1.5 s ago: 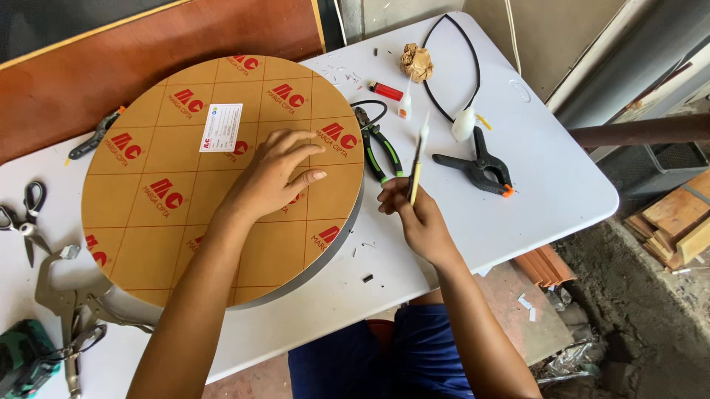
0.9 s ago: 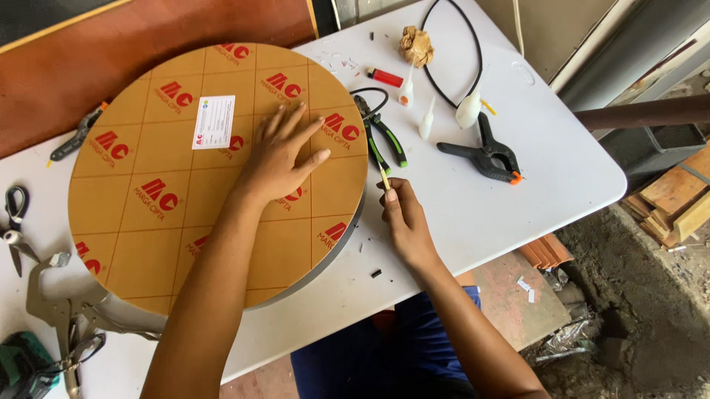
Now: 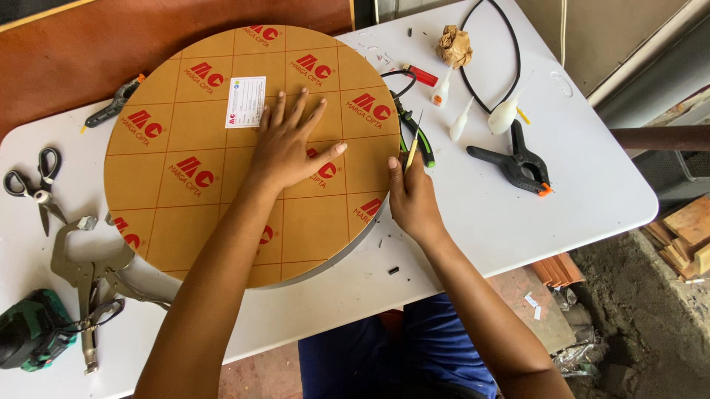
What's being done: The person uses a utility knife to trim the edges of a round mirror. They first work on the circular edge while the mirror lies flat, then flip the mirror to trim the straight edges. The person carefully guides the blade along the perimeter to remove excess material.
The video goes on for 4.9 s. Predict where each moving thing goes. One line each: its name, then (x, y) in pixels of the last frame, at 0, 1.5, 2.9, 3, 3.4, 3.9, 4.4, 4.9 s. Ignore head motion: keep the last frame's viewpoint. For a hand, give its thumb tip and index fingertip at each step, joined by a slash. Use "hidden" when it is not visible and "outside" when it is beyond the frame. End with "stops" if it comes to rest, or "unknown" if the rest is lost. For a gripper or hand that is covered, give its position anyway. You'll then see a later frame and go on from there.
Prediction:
round mirror with brown paper cover and black rim: (252, 157) (249, 156) (319, 201) (324, 201) (329, 233) (322, 253) (325, 250) (337, 261)
yellow utility knife: (413, 150) (407, 155) (534, 203) (532, 193) (532, 235) (522, 270) (515, 258) (502, 268)
left hand: (346, 147)/(323, 102) (341, 116)/(311, 88) (440, 164)/(396, 125) (446, 164)/(403, 124) (503, 209)/(490, 167) (491, 209)/(473, 167) (493, 197)/(469, 156) (501, 217)/(479, 173)
right hand: (393, 156)/(395, 169) (406, 177)/(397, 161) (534, 215)/(518, 202) (542, 205)/(518, 201) (534, 253)/(508, 251) (524, 282)/(506, 276) (515, 273)/(496, 268) (504, 287)/(488, 279)

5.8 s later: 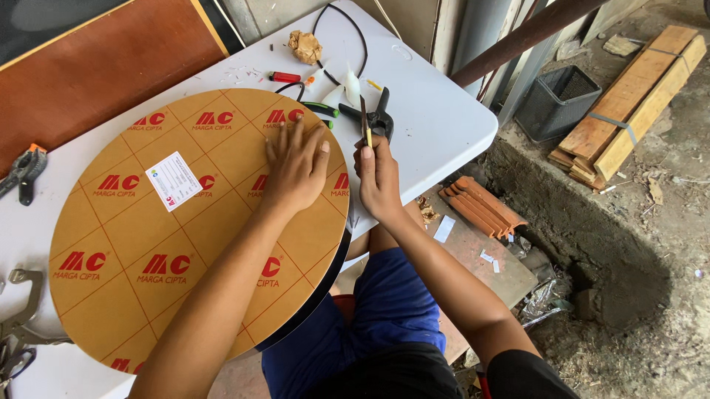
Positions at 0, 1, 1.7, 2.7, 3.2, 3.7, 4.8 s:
round mirror with brown paper cover and black rim: (200, 231) (181, 226) (174, 197) (191, 195) (231, 198) (269, 204) (306, 208)
yellow utility knife: (367, 131) (333, 121) (322, 125) (354, 124) (389, 188) (389, 197) (397, 209)
left hand: (327, 144)/(321, 127) (307, 114)/(301, 118) (289, 102)/(281, 103) (313, 106)/(298, 104) (342, 121)/(327, 116) (372, 136)/(363, 133) (402, 152)/(394, 112)
right hand: (372, 148)/(356, 148) (334, 136)/(329, 140) (325, 139)/(314, 137) (363, 130)/(344, 125) (400, 190)/(388, 190) (395, 201)/(392, 197) (404, 216)/(402, 211)

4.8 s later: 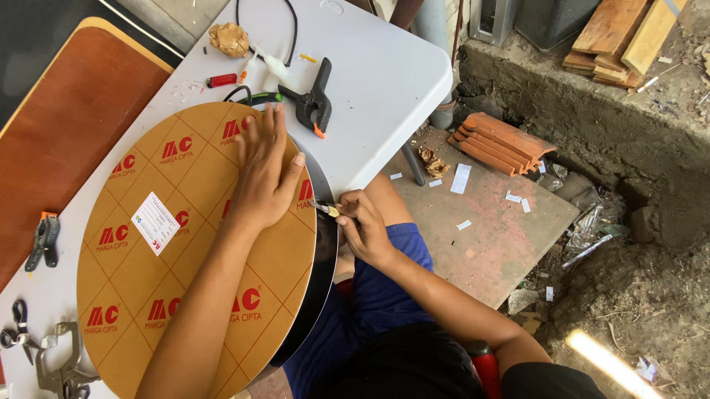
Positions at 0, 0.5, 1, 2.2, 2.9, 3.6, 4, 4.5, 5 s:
left hand: (299, 155)/(283, 109) (295, 146)/(271, 114) (294, 147)/(271, 114) (290, 152)/(268, 119) (286, 144)/(263, 110) (286, 143)/(263, 107) (284, 141)/(261, 104) (285, 144)/(262, 108) (286, 145)/(264, 109)
right hand: (338, 217)/(337, 211) (338, 217)/(342, 221) (336, 220)/(344, 226) (336, 217)/(345, 223) (334, 205)/(343, 212) stops

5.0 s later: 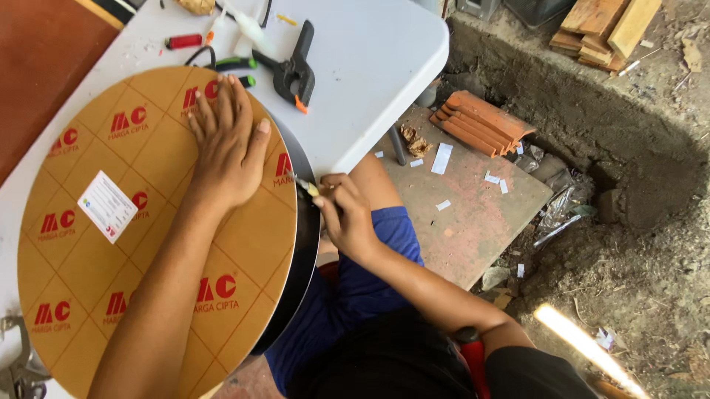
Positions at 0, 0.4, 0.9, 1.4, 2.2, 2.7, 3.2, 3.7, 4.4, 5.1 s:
round mirror with brown paper cover and black rim: (160, 236) (156, 235) (152, 238) (151, 240) (146, 243) (141, 247) (135, 249) (129, 256) stops

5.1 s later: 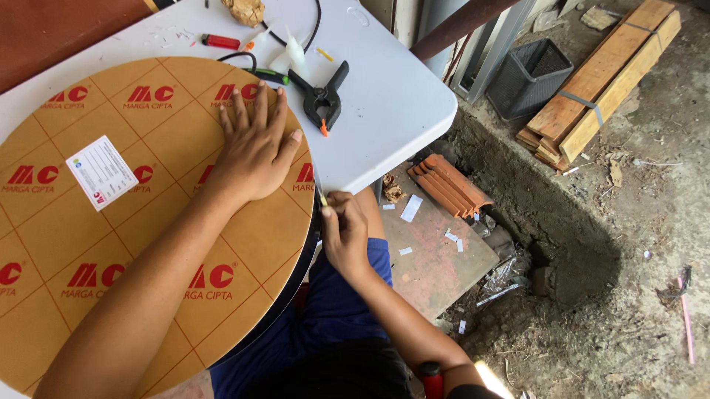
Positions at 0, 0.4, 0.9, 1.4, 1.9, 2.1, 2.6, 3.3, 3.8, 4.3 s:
round mirror with brown paper cover and black rim: (142, 228) (133, 232) (125, 236) (131, 233) (129, 230) (132, 229) (136, 226) (137, 224) (132, 227) (130, 230)

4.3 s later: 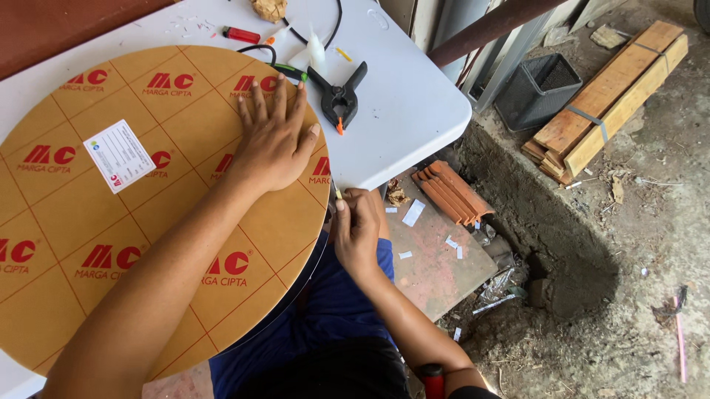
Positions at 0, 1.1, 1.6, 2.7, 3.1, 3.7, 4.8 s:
round mirror with brown paper cover and black rim: (152, 215) (145, 220) (145, 220) (107, 231) (73, 217) outside outside
yellow utility knife: (337, 192) (379, 169) (355, 168) (307, 174) (303, 162) (225, 141) (127, 95)
left hand: (314, 126)/(301, 84) (372, 154)/(357, 77) (264, 110)/(265, 115) outside outside unknown
right hand: (344, 201)/(342, 212) (373, 172)/(388, 175) (348, 171)/(363, 171) (291, 180)/(283, 179) (276, 165)/(281, 171) (189, 196)/(211, 134) (35, 147)/(120, 103)

